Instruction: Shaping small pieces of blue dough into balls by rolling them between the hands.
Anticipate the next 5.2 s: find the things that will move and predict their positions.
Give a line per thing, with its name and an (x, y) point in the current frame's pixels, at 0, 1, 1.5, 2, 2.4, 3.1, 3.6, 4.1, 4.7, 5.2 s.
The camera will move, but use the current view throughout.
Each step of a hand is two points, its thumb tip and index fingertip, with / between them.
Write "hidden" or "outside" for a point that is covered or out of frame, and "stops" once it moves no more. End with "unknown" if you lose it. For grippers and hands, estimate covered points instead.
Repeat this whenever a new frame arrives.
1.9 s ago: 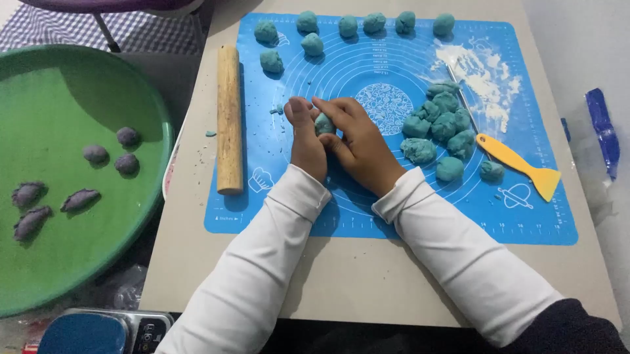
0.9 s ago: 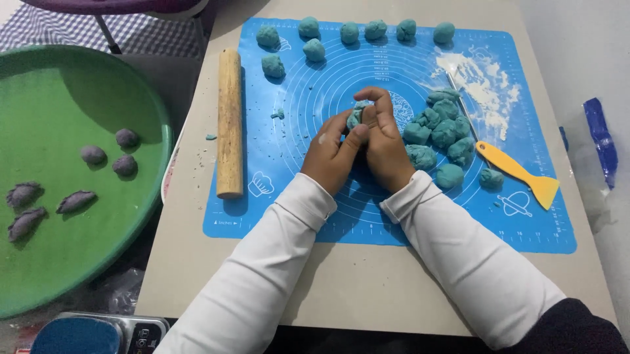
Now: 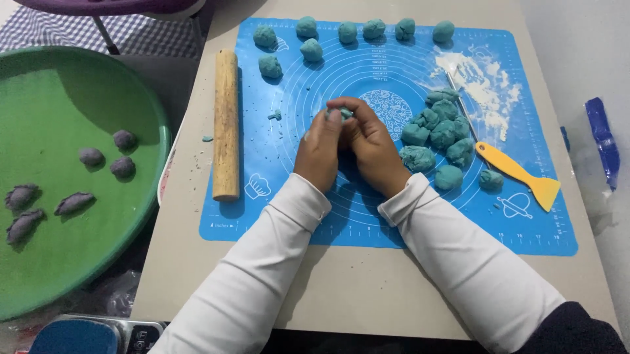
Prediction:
small piece of blue dough: (342, 115) (320, 120) (341, 119) (352, 121) (325, 114) (334, 119) (344, 118) (320, 126) (329, 124) (352, 116)
left hand: (338, 110)/(347, 111) (323, 127)/(318, 105) (346, 127)/(340, 101) (360, 129)/(350, 93) (323, 115)/(324, 102) (338, 124)/(328, 92) (342, 118)/(348, 123) (322, 127)/(335, 124) (331, 137)/(337, 122) (342, 134)/(352, 127)
right hand: (349, 120)/(334, 107) (325, 136)/(313, 100) (345, 119)/(332, 105) (372, 106)/(353, 104) (340, 120)/(345, 98) (337, 129)/(326, 106) (342, 120)/(335, 123) (313, 147)/(317, 102) (326, 134)/(323, 100) (361, 110)/(345, 105)

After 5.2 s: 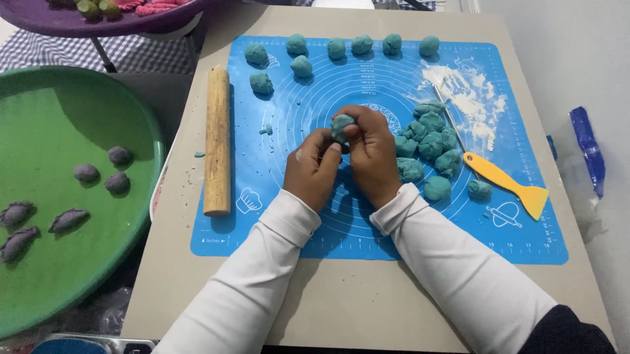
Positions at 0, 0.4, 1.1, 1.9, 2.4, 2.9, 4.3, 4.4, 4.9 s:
small piece of blue dough: (342, 129) (344, 132) (326, 131) (305, 142) (304, 142) (312, 158) (338, 133) (339, 135) (339, 138)
left hand: (333, 147)/(343, 139) (352, 144)/(335, 125) (318, 124)/(328, 129) (318, 134)/(302, 121) (312, 150)/(305, 114) (278, 125)/(290, 104) (321, 123)/(336, 119) (325, 126)/(338, 122) (320, 126)/(325, 115)
right hand: (349, 123)/(334, 118) (357, 118)/(334, 122) (333, 137)/(312, 109) (315, 155)/(306, 113) (322, 143)/(303, 120) (304, 170)/(299, 147) (344, 133)/(330, 130) (349, 131)/(332, 133) (321, 149)/(308, 106)

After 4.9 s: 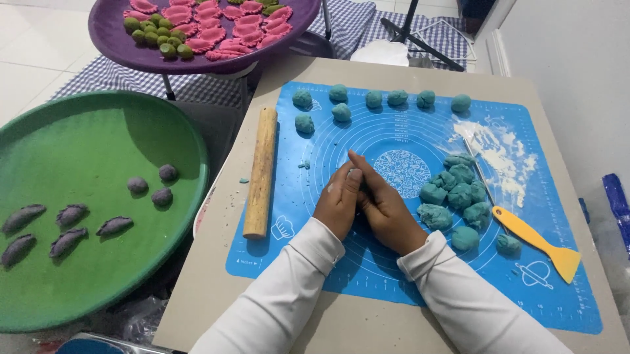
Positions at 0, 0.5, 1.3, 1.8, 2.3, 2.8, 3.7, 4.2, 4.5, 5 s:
small piece of blue dough: (374, 182) (373, 185) (369, 180) (366, 178) (376, 178) (358, 174) (375, 180) (363, 179) (341, 177) (363, 177)
left hand: (358, 169)/(362, 158) (366, 173)/(378, 170) (351, 172)/(361, 167) (345, 180)/(351, 162) (365, 175)/(377, 161) (357, 176)/(365, 168) (375, 184)/(383, 180) (369, 179)/(374, 175) (344, 179)/(352, 173) (361, 183)/(369, 168)
right hand: (356, 189)/(349, 150) (360, 183)/(353, 181) (360, 182)/(357, 149) (363, 181)/(359, 167) (388, 171)/(368, 164) (358, 193)/(357, 152) (391, 164)/(366, 174) (383, 171)/(359, 153) (345, 193)/(345, 160) (359, 182)/(354, 169)

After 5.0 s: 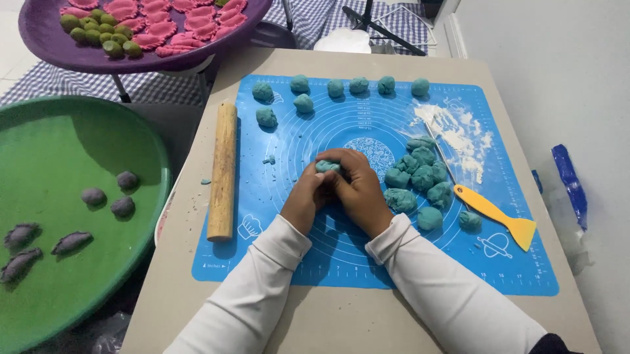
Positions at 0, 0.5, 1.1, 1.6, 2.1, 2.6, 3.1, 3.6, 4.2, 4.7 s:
small piece of blue dough: (328, 167) (333, 166) (308, 174) (328, 174) (339, 174) (316, 167) (342, 169) (335, 174) (315, 168) (313, 178)
left hand: (326, 174)/(334, 157) (328, 166)/(343, 164) (310, 168)/(319, 162) (313, 174)/(323, 153) (333, 175)/(337, 163) (305, 158)/(309, 145) (328, 169)/(333, 161) (348, 186)/(333, 155) (303, 152)/(312, 162) (297, 155)/(307, 148)
right hand: (322, 172)/(317, 159) (338, 160)/(329, 157) (310, 184)/(298, 160) (316, 183)/(316, 167) (348, 159)/(329, 167) (317, 180)/(316, 144) (352, 151)/(333, 160) (348, 155)/(333, 163) (310, 185)/(321, 167) (307, 194)/(308, 156)

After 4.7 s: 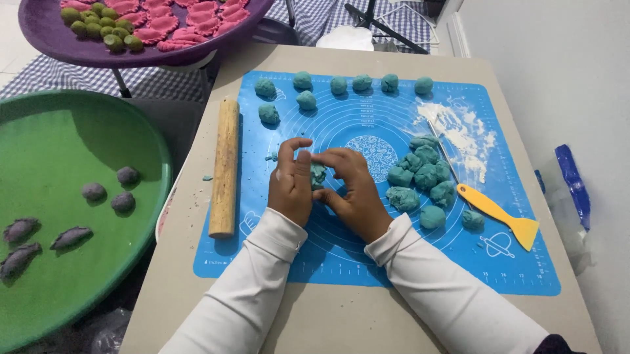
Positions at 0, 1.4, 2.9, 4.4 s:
left hand: (300, 153)/(310, 146) (315, 164)/(324, 171) (317, 163)/(325, 173) (327, 162)/(334, 161)
right hand: (310, 192)/(311, 153) (318, 184)/(314, 147) (326, 179)/(307, 150) (322, 185)/(306, 150)

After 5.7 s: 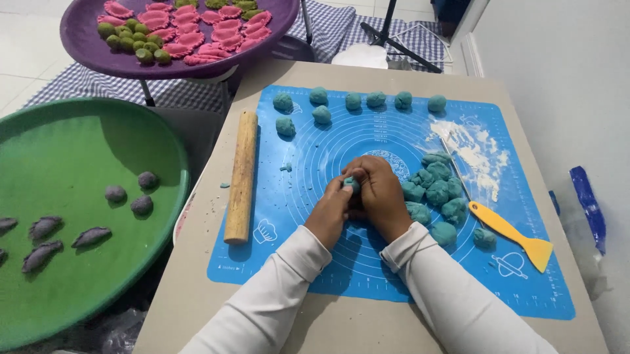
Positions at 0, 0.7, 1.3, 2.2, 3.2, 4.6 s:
small piece of blue dough: (350, 185) (326, 177) (328, 178) (336, 185) (346, 179) (337, 177)
left hand: (354, 187)/(358, 178) (317, 171)/(329, 169) (342, 180)/(337, 168) (330, 177)/(323, 154) (345, 176)/(354, 175) (331, 179)/(341, 165)
right hand: (355, 164)/(347, 178) (349, 176)/(338, 166) (338, 183)/(338, 164) (329, 192)/(323, 163) (338, 182)/(340, 169) (348, 176)/(332, 160)

